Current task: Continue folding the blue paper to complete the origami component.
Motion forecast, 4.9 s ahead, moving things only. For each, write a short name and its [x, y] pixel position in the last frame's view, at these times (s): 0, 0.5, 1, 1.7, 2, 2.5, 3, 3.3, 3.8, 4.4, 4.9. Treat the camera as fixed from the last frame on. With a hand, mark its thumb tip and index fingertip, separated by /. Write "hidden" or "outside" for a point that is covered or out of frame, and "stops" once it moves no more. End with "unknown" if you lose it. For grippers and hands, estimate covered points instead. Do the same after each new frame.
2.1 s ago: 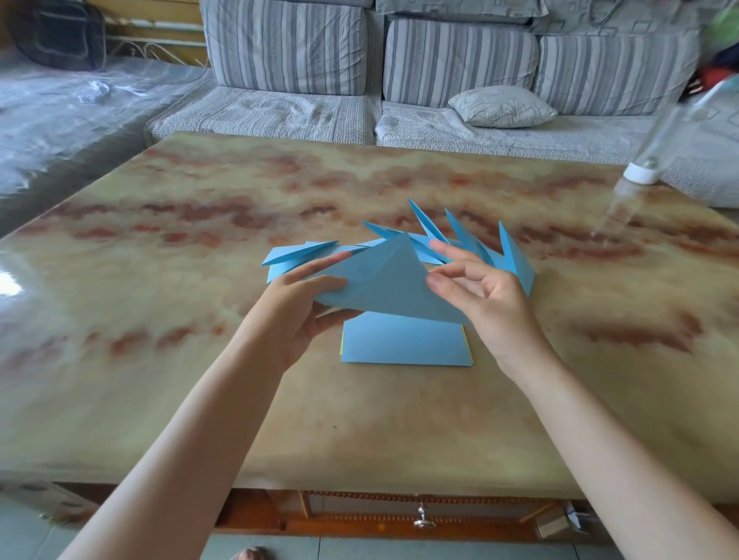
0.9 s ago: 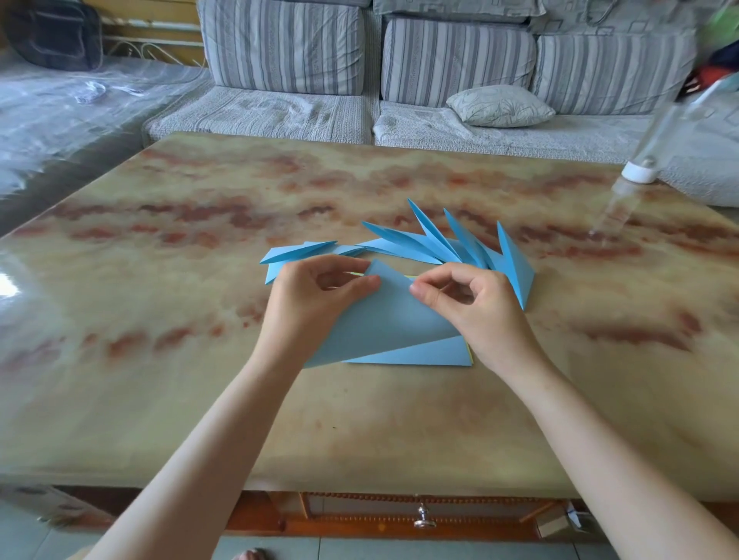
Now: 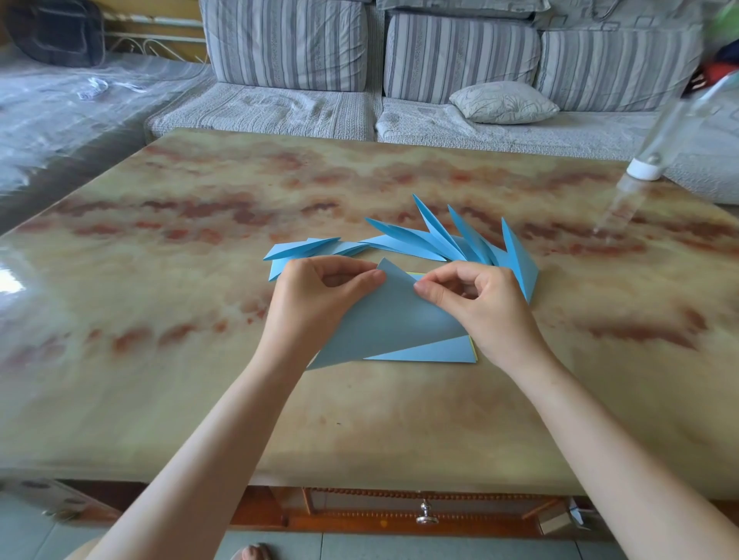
light blue origami paper: [386, 319] [385, 282] [409, 283] [405, 290] [397, 280] [398, 283] [388, 268] [386, 267] [375, 254] [360, 248] [360, 251]
left hand: [382, 269]/[381, 270] [358, 244]/[362, 250] [366, 259]/[372, 262] [377, 272]/[376, 277] [370, 265]/[371, 271] [369, 265]/[370, 273] [362, 257]/[366, 265] [356, 254]/[362, 262] [344, 249]/[353, 254] [331, 242]/[335, 250] [329, 241]/[334, 249]
right hand: [415, 285]/[415, 289] [437, 242]/[453, 234] [397, 282]/[399, 279] [398, 289]/[394, 292] [415, 277]/[407, 284] [423, 267]/[411, 276] [420, 277]/[408, 288] [417, 280]/[405, 290] [408, 294]/[404, 306] [396, 316]/[390, 330] [394, 332]/[396, 341]

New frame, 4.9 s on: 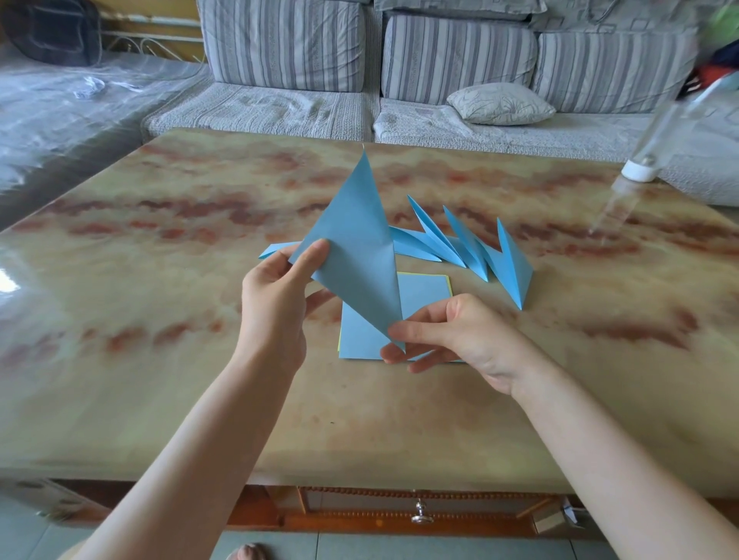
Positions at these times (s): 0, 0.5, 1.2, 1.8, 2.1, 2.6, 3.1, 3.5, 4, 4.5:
light blue origami paper: [354, 251] [347, 249] [390, 271] [397, 299] [387, 327] [386, 323] [391, 320] [398, 321] [414, 329] [414, 333]
left hand: [324, 241]/[328, 249] [315, 243]/[323, 248] [360, 263]/[367, 268] [375, 267]/[337, 223] [404, 288]/[396, 274] [385, 285]/[389, 286] [377, 281]/[380, 284] [368, 283]/[368, 284] [347, 280]/[349, 283] [340, 271]/[338, 290]
right hand: [388, 332]/[391, 340] [391, 339]/[396, 344] [422, 262]/[419, 263] [417, 272]/[417, 274] [395, 288]/[390, 290] [389, 287]/[386, 290] [398, 287]/[399, 290] [406, 288]/[407, 291] [418, 294]/[420, 294] [420, 297]/[422, 297]

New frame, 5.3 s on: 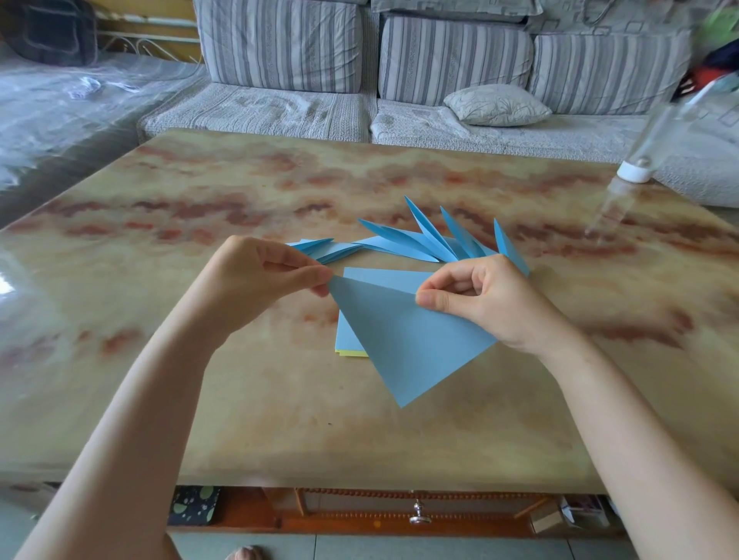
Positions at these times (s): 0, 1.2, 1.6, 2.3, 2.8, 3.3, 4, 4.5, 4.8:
light blue origami paper: [406, 334] [386, 312] [390, 314] [391, 276] [384, 294] [382, 299] [384, 305] [390, 303] [397, 288]
left hand: [334, 266]/[330, 281] [355, 280]/[367, 268] [360, 285]/[372, 271] [361, 255]/[389, 278] [377, 255]/[380, 240] [366, 261]/[371, 245] [366, 260]/[375, 254] [360, 247]/[367, 245] [348, 241]/[357, 239]
right hand: [413, 301]/[414, 299] [416, 312]/[407, 282] [421, 313]/[412, 289] [424, 282]/[422, 272] [418, 295]/[417, 282] [419, 293]/[422, 292] [412, 294]/[413, 289] [411, 286]/[412, 284] [413, 272]/[409, 272]

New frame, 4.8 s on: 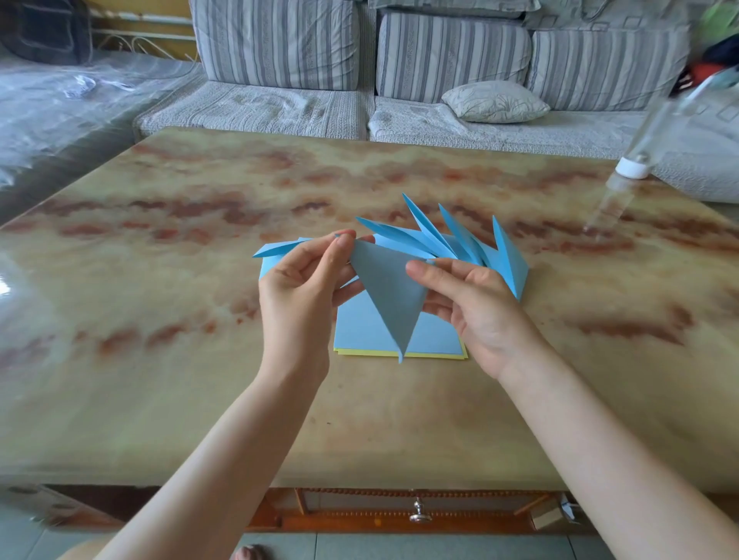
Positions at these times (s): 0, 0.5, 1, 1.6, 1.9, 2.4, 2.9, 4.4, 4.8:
light blue origami paper: [395, 286] [402, 283] [407, 295] [400, 302] [404, 302] [409, 315] [398, 306] [353, 309] [356, 313]
left hand: [345, 239]/[354, 237] [345, 243]/[357, 242] [356, 254]/[360, 254] [382, 273]/[383, 275] [385, 272]/[385, 275] [392, 281]/[395, 285] [379, 274]/[380, 278] [345, 258]/[344, 266] [349, 261]/[347, 269]
right hand: [412, 270]/[408, 270] [425, 251]/[412, 253] [424, 258]/[416, 266] [406, 269]/[406, 270] [409, 271]/[412, 273] [414, 260]/[414, 264] [407, 279]/[411, 279] [390, 312]/[390, 330] [391, 314]/[397, 338]

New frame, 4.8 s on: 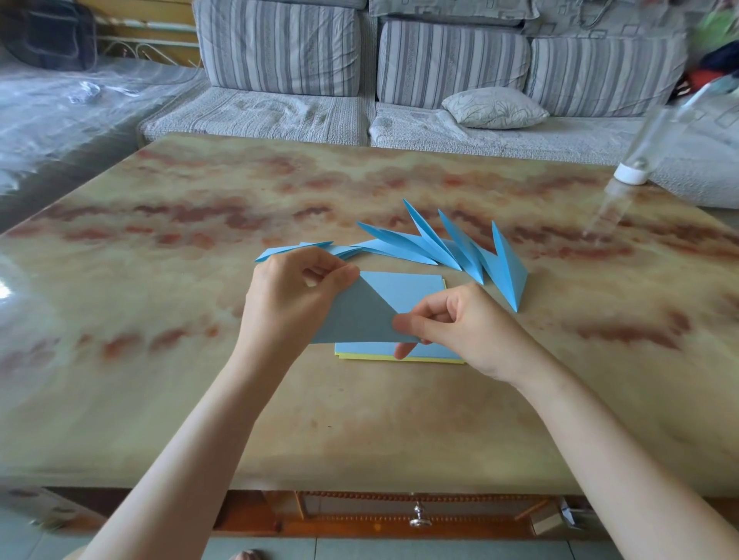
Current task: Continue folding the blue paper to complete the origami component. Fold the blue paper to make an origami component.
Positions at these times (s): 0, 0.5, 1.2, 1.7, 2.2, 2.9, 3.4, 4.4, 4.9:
light blue origami paper: [357, 316] [354, 314] [350, 312] [367, 321] [346, 317] [399, 315] [408, 306] [287, 262] [287, 260]
light blue origami paper: [401, 294] [401, 294] [401, 294] [401, 294] [401, 294] [401, 294] [401, 294] [389, 313] [388, 312]
left hand: [350, 266]/[348, 273] [345, 264]/[343, 271] [348, 263]/[346, 269] [366, 273]/[361, 281] [352, 266]/[341, 273] [374, 312]/[367, 311] [357, 315]/[358, 319] [266, 258]/[256, 276] [323, 281]/[323, 290]
right hand: [391, 317]/[398, 342] [387, 315]/[403, 345] [400, 327]/[399, 329] [389, 312]/[391, 313] [400, 326]/[407, 330] [408, 292]/[415, 289] [416, 281]/[422, 279] [385, 361]/[383, 318] [404, 322]/[398, 327]

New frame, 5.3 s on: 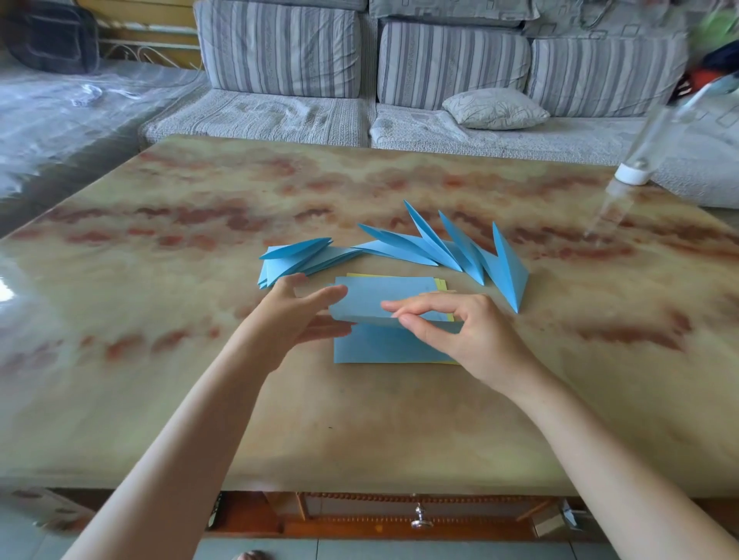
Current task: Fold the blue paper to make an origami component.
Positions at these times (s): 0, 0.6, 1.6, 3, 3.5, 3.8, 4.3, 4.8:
light blue origami paper: [387, 309] [370, 274] [390, 324] [382, 330] [388, 290] [401, 295] stops
left hand: [345, 288]/[315, 278] [336, 281]/[346, 272] [359, 327]/[374, 306] [376, 289]/[386, 288] [359, 264]/[370, 261] [369, 268]/[384, 264] stops
right hand: [403, 322]/[394, 327] [419, 292]/[421, 297] [416, 296]/[423, 295] [408, 305]/[418, 294] [400, 286]/[392, 287] [399, 289]/[400, 285] stops

